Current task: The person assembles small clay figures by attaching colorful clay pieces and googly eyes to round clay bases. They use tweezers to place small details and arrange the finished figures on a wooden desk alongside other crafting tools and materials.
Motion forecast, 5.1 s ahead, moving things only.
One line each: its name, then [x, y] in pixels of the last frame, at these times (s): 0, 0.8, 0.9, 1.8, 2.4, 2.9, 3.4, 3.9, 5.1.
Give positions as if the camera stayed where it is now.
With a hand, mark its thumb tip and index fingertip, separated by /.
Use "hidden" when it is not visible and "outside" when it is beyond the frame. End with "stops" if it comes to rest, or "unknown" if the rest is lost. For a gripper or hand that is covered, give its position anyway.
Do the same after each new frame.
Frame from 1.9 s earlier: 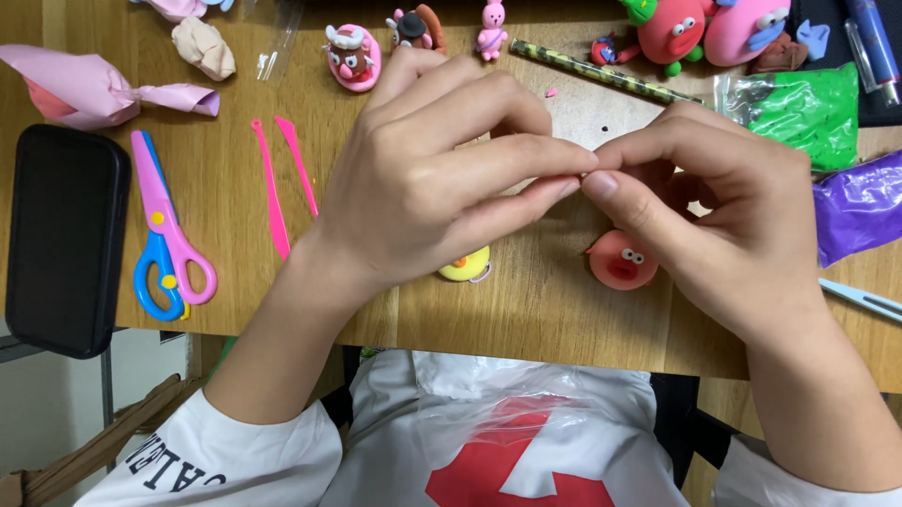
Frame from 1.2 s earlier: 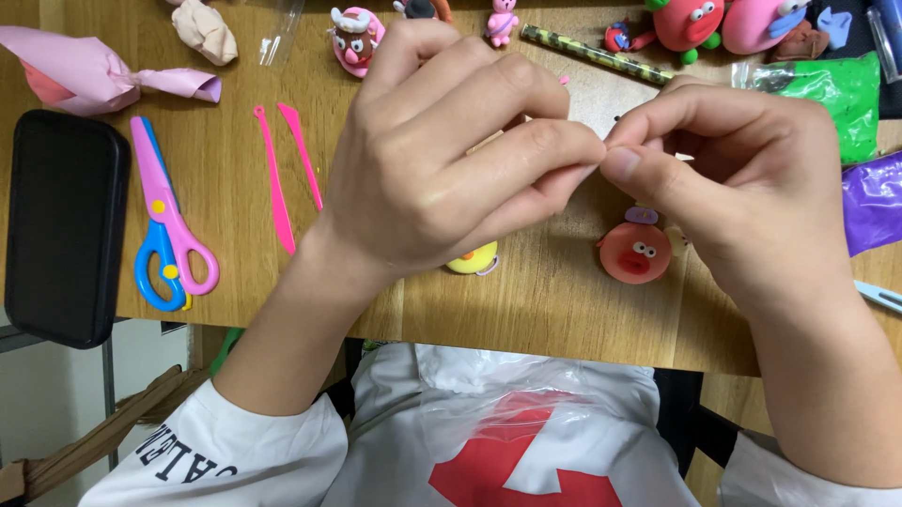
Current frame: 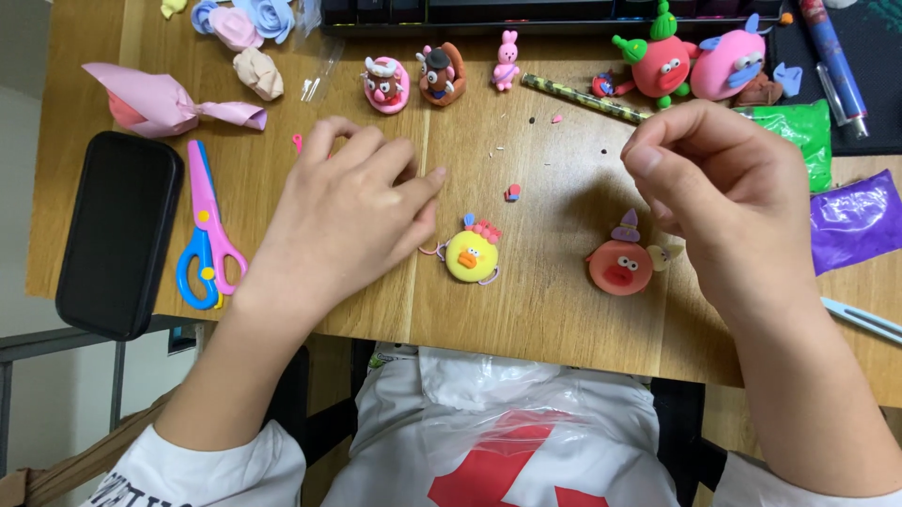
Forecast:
yellow clay duck head: [471, 255] [471, 255] [471, 255] [474, 259] [476, 260] [451, 254] [468, 259] [491, 250] [491, 250]
small red and blue clay piece: [513, 193] [513, 193] [513, 193] [513, 193] [513, 193] [513, 193] [513, 193] [513, 193] [577, 274]
left hand: [427, 196]/[436, 178] [431, 165]/[417, 166] [429, 161]/[414, 164] [491, 277]/[464, 210] [501, 295]/[416, 188] [476, 286]/[394, 209] [489, 282]/[432, 204] [502, 187]/[506, 165] [566, 283]/[581, 263]
right hand: [635, 152]/[636, 162] [640, 143]/[618, 161] [640, 142]/[617, 160] [635, 143]/[625, 168] [614, 197]/[613, 203] [554, 281]/[549, 278] [611, 275]/[602, 280] [673, 290]/[665, 287] [684, 295]/[647, 294]

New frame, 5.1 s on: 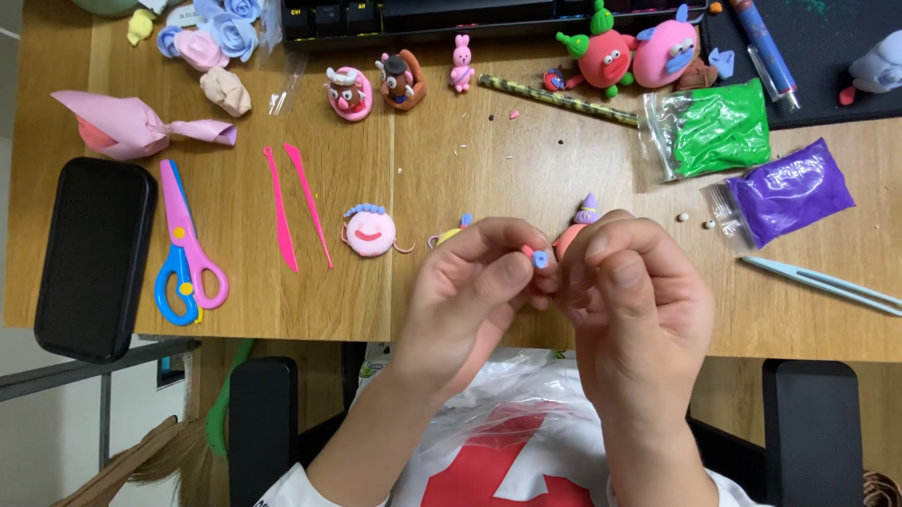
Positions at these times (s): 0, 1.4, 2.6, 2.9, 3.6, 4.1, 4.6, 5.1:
small red and blue clay piece: [536, 256] [511, 270] [500, 268] [497, 268] [502, 278] [503, 279] [512, 296] [512, 294]
left hand: [522, 263]/[537, 245] [502, 277]/[504, 264] [493, 275]/[493, 262] [490, 273]/[493, 263] [495, 282]/[498, 272] [493, 284]/[499, 273] [502, 298]/[502, 289] [507, 292]/[513, 290]
right hand: [619, 259]/[593, 265] [570, 318]/[540, 262] [532, 325]/[527, 272] [533, 327]/[536, 277] [524, 326]/[533, 282] [523, 319]/[533, 293] [526, 318]/[532, 304] [841, 301]/[864, 276]

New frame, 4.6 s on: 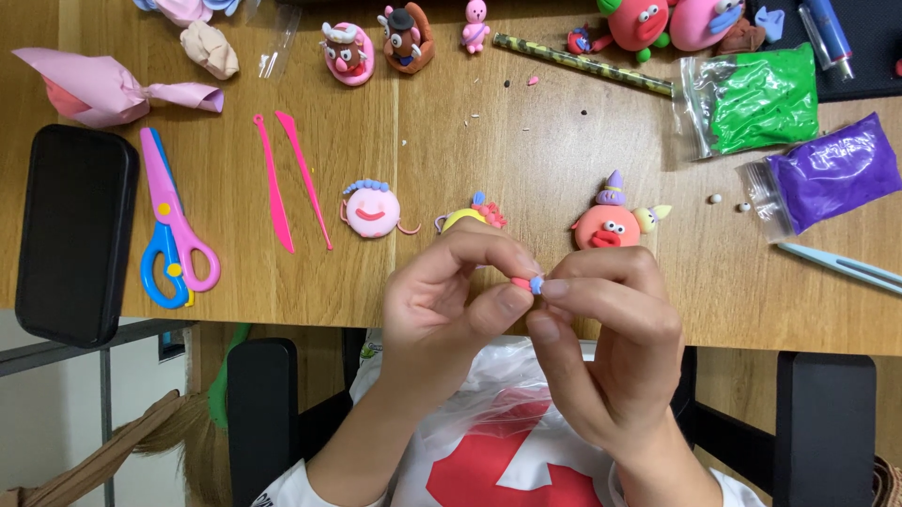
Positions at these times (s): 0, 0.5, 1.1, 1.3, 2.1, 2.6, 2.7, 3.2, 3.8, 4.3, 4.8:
small red and blue clay piece: [530, 284] [530, 282] [599, 97] [610, 25] [581, 65] [579, 61] [578, 62] [578, 63] [575, 59] [577, 63] [578, 66]
light blue plastic tweezers: [847, 269] [847, 269] outside [898, 108] [740, 228] [737, 221] [737, 222] [734, 225] [736, 228] [729, 225] [726, 234]
left hand: [521, 287]/[519, 277] [526, 280]/[531, 278] [575, 115]/[598, 100] [583, 41]/[605, 13] [568, 59]/[583, 70] [565, 62]/[579, 66] [565, 59]/[580, 66] [562, 64]/[577, 66] [557, 59]/[574, 64] [562, 64]/[573, 66] [564, 66]/[579, 68]
right hand: [544, 308]/[552, 293] [879, 290]/outside [872, 151]/outside [847, 103]/outside [679, 205]/[695, 202] [668, 192]/[695, 172] [670, 188]/[693, 180] [663, 192]/[695, 219] [677, 195]/[696, 225] [670, 193]/[671, 188] [662, 208]/[669, 211]

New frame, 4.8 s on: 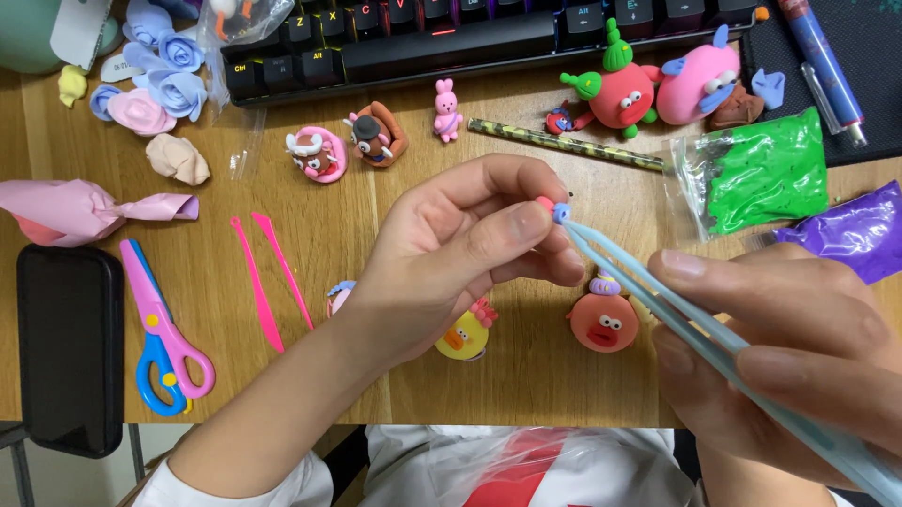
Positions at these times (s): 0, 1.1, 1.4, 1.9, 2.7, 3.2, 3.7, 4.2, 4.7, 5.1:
small red and blue clay piece: [555, 210] [553, 209] [553, 209] [550, 210] [543, 203] [554, 238] stops
light blue plastic tweezers: [734, 356] [733, 354] [732, 357] [722, 362] [734, 363] [744, 409] [708, 399] [709, 407] stops
left hand: [539, 217]/[557, 204] [534, 217]/[553, 204] [533, 215]/[552, 202] [534, 217]/[548, 204] [527, 215]/[533, 198] [540, 247]/[555, 231] [532, 250]/[547, 229] [531, 244]/[547, 229] [536, 246]/[551, 231] [536, 244]/[546, 224]
right hand: [662, 327]/[670, 331] [672, 315]/[739, 344] [667, 312]/[739, 338] [655, 311]/[673, 343] [671, 324]/[677, 337] [663, 363]/[778, 395] [631, 365]/[728, 398] [634, 375]/[729, 406] [645, 363]/[751, 411] [643, 368]/[706, 409]

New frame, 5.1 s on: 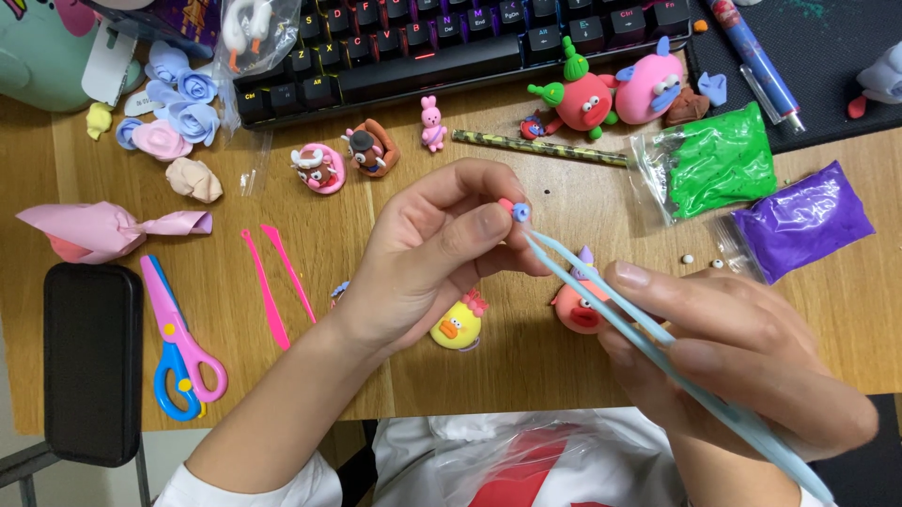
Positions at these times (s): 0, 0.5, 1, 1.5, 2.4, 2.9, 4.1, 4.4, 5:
small red and blue clay piece: [516, 210] [523, 222] [514, 199] [522, 201] [521, 202] [521, 204] [515, 363] [520, 377] [519, 378]
light blue plastic tweezers: [667, 356] outside [694, 358] [665, 338] [675, 331] [681, 336] [894, 429] stops
left hand: [503, 215]/[513, 201] [515, 230]/[524, 211] [505, 209]/[521, 187] [507, 208]/[528, 190] [505, 209]/[525, 190] [509, 213]/[526, 195] [506, 384]/[513, 362] [515, 415]/[525, 382] [522, 414]/[522, 356]
right hand: [610, 326]/[664, 354] outside [610, 310]/[669, 315] [608, 300]/[674, 308] [618, 300]/[680, 302] [609, 294]/[676, 302] [524, 358]/[506, 334] [536, 357]/[522, 348] [525, 370]/[522, 382]

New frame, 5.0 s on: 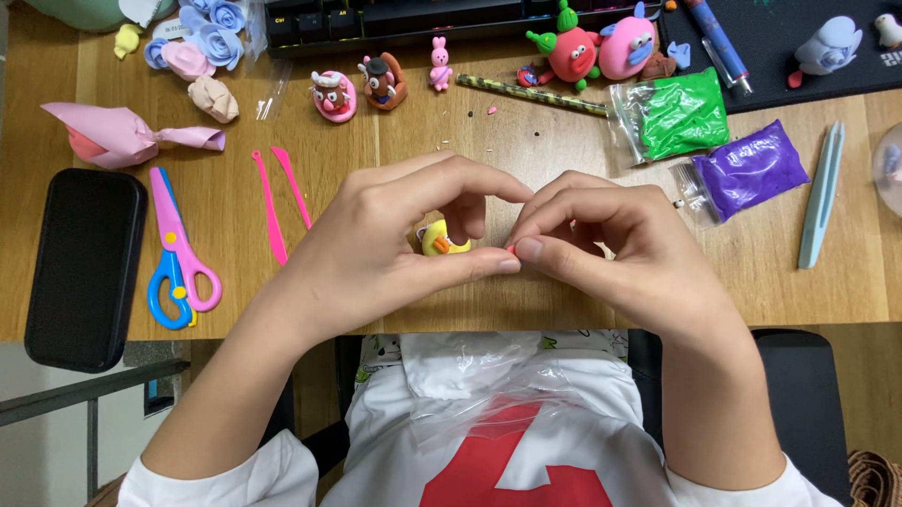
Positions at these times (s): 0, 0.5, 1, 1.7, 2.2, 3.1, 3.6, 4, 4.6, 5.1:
yellow clay duck head: [444, 241] [450, 242] [465, 239] [466, 250] [471, 249] [470, 249] [470, 253] [465, 245] [464, 249] [463, 241]
small red and blue clay piece: [513, 251] [539, 206] [556, 218] [507, 219] [508, 217] [506, 219] [503, 222] [501, 216] [507, 220] [501, 215]
left hand: [517, 261]/[521, 204] [456, 256]/[441, 190] [473, 257]/[398, 185] [485, 273]/[401, 212] [488, 270]/[407, 216] [489, 272]/[409, 223] [490, 272]/[410, 226] [485, 264]/[403, 223] [490, 261]/[407, 239] [482, 263]/[402, 222]
right hand: [519, 242]/[515, 257] [555, 195]/[549, 209] [578, 214]/[565, 218] [533, 223]/[517, 220] [531, 222]/[512, 219] [527, 222]/[512, 222] [523, 226]/[511, 229] [520, 229]/[506, 209] [507, 230]/[509, 226] [511, 222]/[505, 212]

